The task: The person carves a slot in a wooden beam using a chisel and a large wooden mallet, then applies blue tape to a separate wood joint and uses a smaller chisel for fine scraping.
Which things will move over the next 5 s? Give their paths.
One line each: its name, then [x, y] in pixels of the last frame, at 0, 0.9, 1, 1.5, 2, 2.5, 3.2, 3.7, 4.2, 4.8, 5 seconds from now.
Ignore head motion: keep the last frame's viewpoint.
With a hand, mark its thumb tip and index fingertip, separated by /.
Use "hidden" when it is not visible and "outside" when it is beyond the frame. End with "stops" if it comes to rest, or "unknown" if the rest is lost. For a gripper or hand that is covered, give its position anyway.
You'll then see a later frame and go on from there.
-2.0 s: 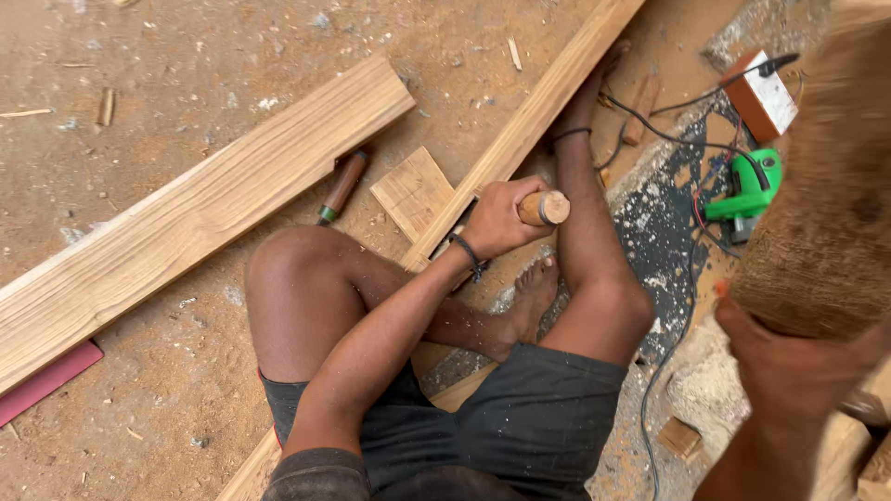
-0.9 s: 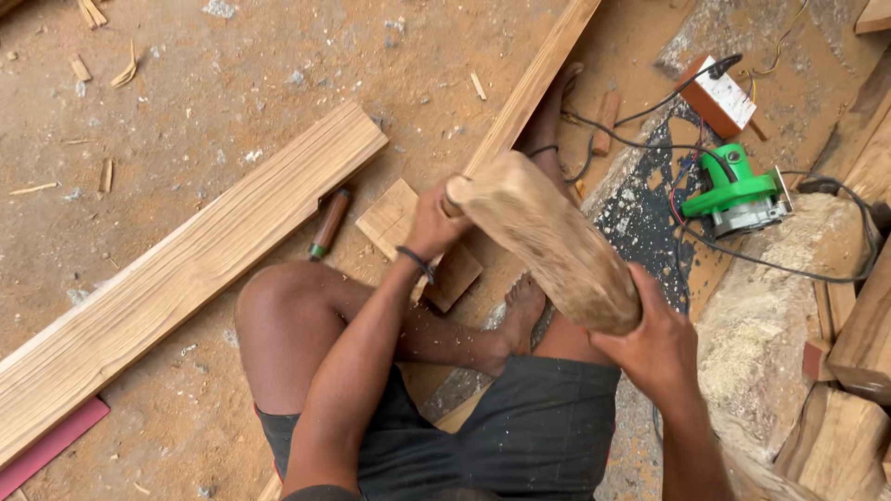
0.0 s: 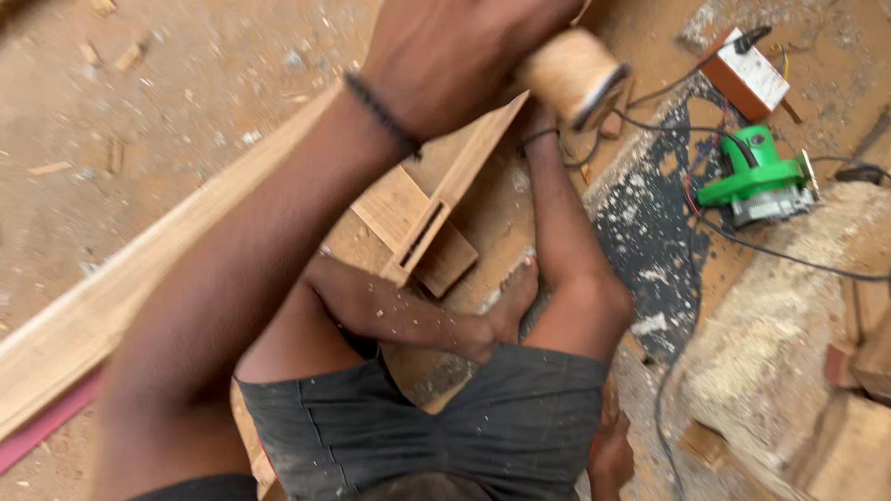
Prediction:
wide chisel with wooden handle and blue blade: [557, 70] [517, 278] [532, 281] [528, 263] [484, 244] [489, 257] [445, 221] [409, 232] [408, 240] [422, 247] [461, 240]
left hand: [545, 45]/[574, 9] [547, 301]/[541, 262] [550, 288]/[545, 253] [537, 253]/[527, 230] [499, 230]/[481, 218] [494, 239]/[478, 230] [471, 226]/[452, 204] [471, 238]/[455, 220] [469, 242]/[456, 216] [482, 253]/[466, 222] [478, 251]/[470, 229]
right hand: [595, 405]/[620, 401] [452, 247]/[452, 206] [460, 241]/[453, 210] [464, 235]/[457, 221] [443, 235]/[423, 235] [441, 234]/[442, 225] [485, 138]/[494, 92] [291, 209]/[339, 200] [380, 227]/[405, 226] [327, 231]/[372, 237] [220, 130]/[289, 125]

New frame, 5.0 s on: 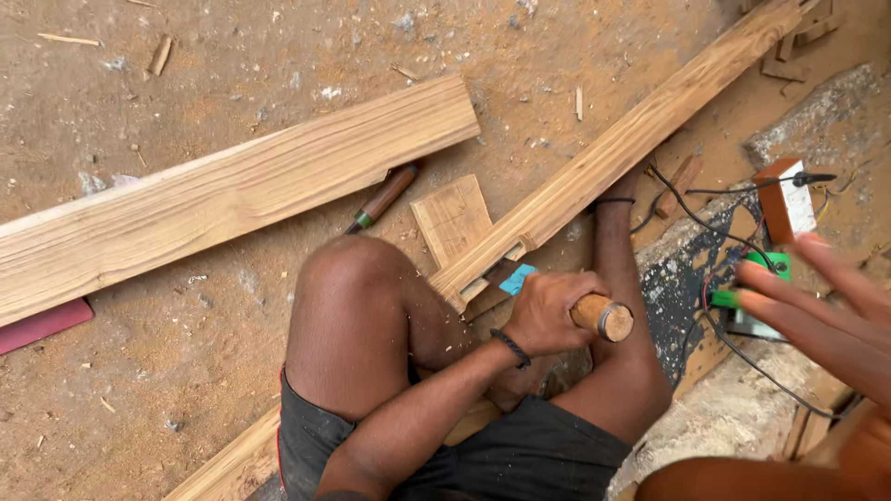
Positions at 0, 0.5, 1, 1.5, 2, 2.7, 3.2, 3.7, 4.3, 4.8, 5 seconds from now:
wide chisel with wooden handle and blue blade: [585, 310] [592, 312] [597, 297] [582, 292] [579, 308] [585, 281] [579, 281] [551, 310] [799, 400] [548, 209] [557, 216]
left hand: [600, 327]/[599, 304] [611, 320]/[606, 296] [618, 311]/[610, 288] [604, 303]/[596, 282] [595, 308]/[591, 281] [612, 298]/[603, 274] [602, 299]/[595, 278] [588, 335]/[582, 318] [873, 464]/outside [587, 209]/[576, 192] [575, 218]/[575, 192]
right hand: [722, 307]/[629, 237] [655, 281]/[601, 250] [780, 270]/[762, 239] [669, 264]/[629, 220] [563, 269]/[552, 248] [599, 267]/[580, 230] [585, 295]/[583, 252] [605, 362]/[577, 345] outside [478, 282]/[530, 242] [483, 269]/[519, 248]

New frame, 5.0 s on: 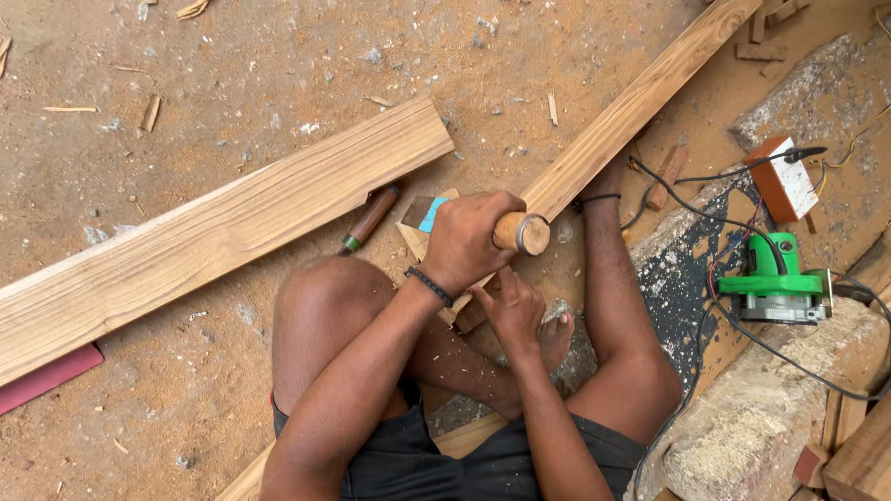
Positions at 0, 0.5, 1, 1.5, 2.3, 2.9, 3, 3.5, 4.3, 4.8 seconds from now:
wide chisel with wooden handle and blue blade: [505, 230] [505, 227] [498, 226] [496, 230] [488, 221] [499, 234] [506, 235] [487, 211] [599, 333] [552, 292]
left hand: [525, 230]/[518, 205] [524, 231]/[515, 207] [516, 234]/[508, 203] [523, 236]/[511, 213] [514, 225]/[507, 206] [513, 243]/[518, 221] [515, 243]/[520, 222] [530, 214]/[512, 195] [611, 313]/[596, 302] [576, 292]/[565, 268]
right hand: [463, 286]/[497, 262] [483, 273]/[490, 277] [498, 268]/[509, 261] [529, 249]/[529, 251] [468, 289]/[492, 255] [459, 290]/[469, 277] [461, 286]/[467, 277] [698, 298]/[777, 292] [599, 113]/[587, 113] [552, 255]/[567, 207]

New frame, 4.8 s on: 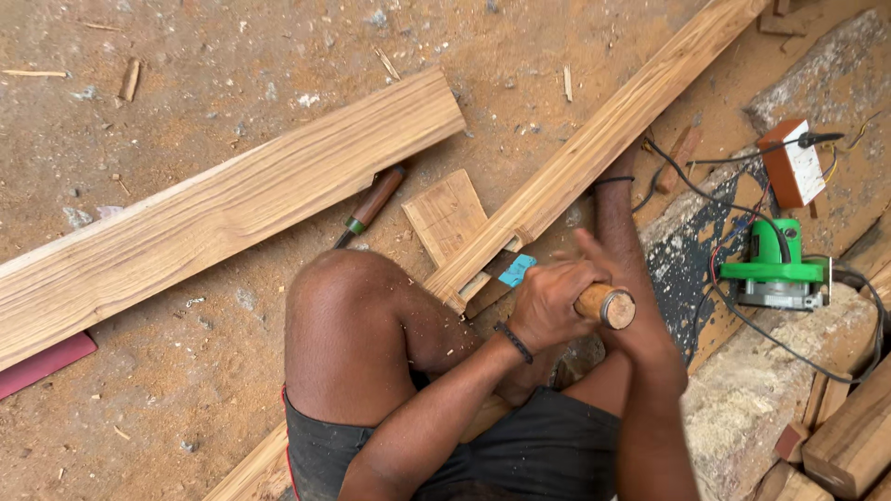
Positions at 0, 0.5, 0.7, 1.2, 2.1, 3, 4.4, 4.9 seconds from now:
wide chisel with wooden handle and blue blade: [588, 301] [529, 287] [536, 292] [519, 300] [581, 336] [571, 308] [538, 274] [587, 301]
left hand: [612, 301]/[604, 277] [590, 307]/[578, 273] [593, 312]/[590, 282] [581, 308]/[571, 278] [626, 370]/[624, 350] [627, 337]/[617, 319] [608, 306]/[602, 279] [613, 307]/[607, 284]
right hand: [581, 259]/[597, 208] [534, 296]/[543, 282] [565, 300]/[547, 272] [538, 305]/[534, 284] [632, 418]/[607, 381] [636, 368]/[610, 351] [536, 260]/[541, 237] [750, 348]/[685, 212]

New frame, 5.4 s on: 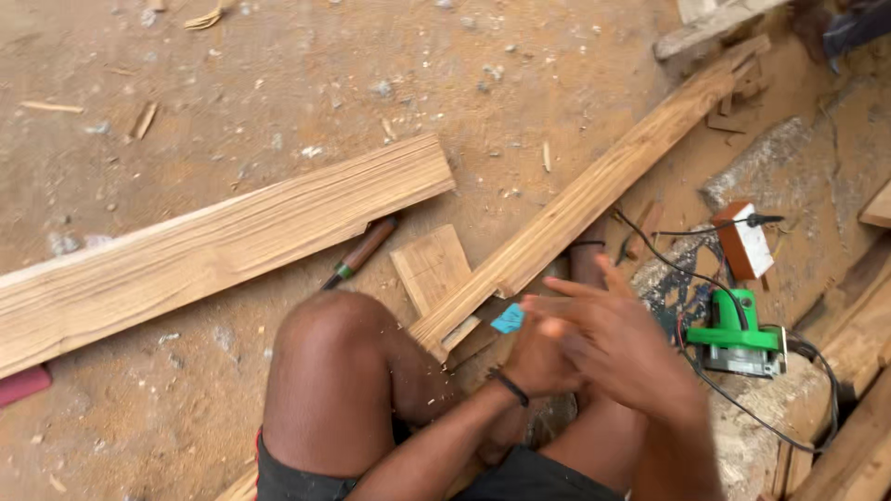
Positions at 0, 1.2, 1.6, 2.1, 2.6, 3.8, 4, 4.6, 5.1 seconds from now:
wide chisel with wooden handle and blue blade: [535, 334] [582, 339] [528, 336] [505, 313] [555, 310] [584, 295] [593, 321] [586, 316] [573, 332]
left hand: [601, 350]/[597, 299] [608, 345]/[600, 326] [599, 350]/[590, 317] [577, 335]/[570, 304] [601, 336]/[590, 316] [619, 330]/[600, 302] [620, 344]/[609, 313] [620, 345]/[599, 317] [602, 366]/[584, 335]
right hand: [566, 325]/[543, 299] [632, 332]/[606, 296] [568, 336]/[552, 318] [518, 306]/[526, 295] [541, 339]/[546, 304] [560, 342]/[564, 340] [589, 328]/[595, 319] [602, 373]/[604, 363] [611, 373]/[612, 363]

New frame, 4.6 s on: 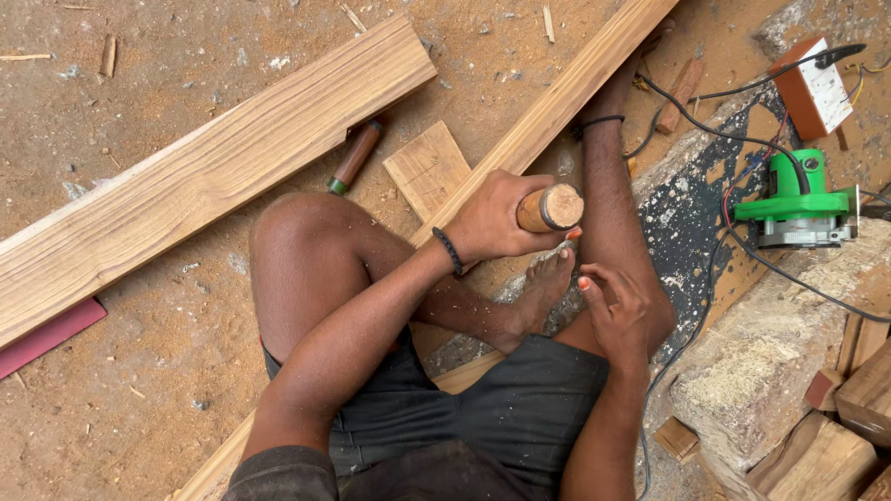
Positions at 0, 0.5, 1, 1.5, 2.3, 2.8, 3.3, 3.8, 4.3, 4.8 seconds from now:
wide chisel with wooden handle and blue blade: [535, 212] [526, 231] [524, 225] [518, 224] [508, 223] [479, 240] [512, 236] [510, 255] [540, 234] [485, 240]
left hand: [571, 238]/[553, 211] [556, 264]/[541, 234] [559, 257]/[540, 230] [548, 254]/[544, 204] [540, 253]/[536, 220] [536, 263]/[531, 228] [556, 281]/[553, 241] [580, 294]/[570, 265] [568, 245]/[553, 220] [545, 244]/[537, 215]
right hand: [582, 278]/[588, 268] [588, 276]/[595, 266] [609, 236]/[617, 225] [434, 197]/[486, 191] [486, 173]/[504, 180] [474, 245]/[482, 232] [465, 243]/[469, 230] [542, 300]/[543, 267] [549, 206]/[572, 170] [476, 227]/[488, 209]

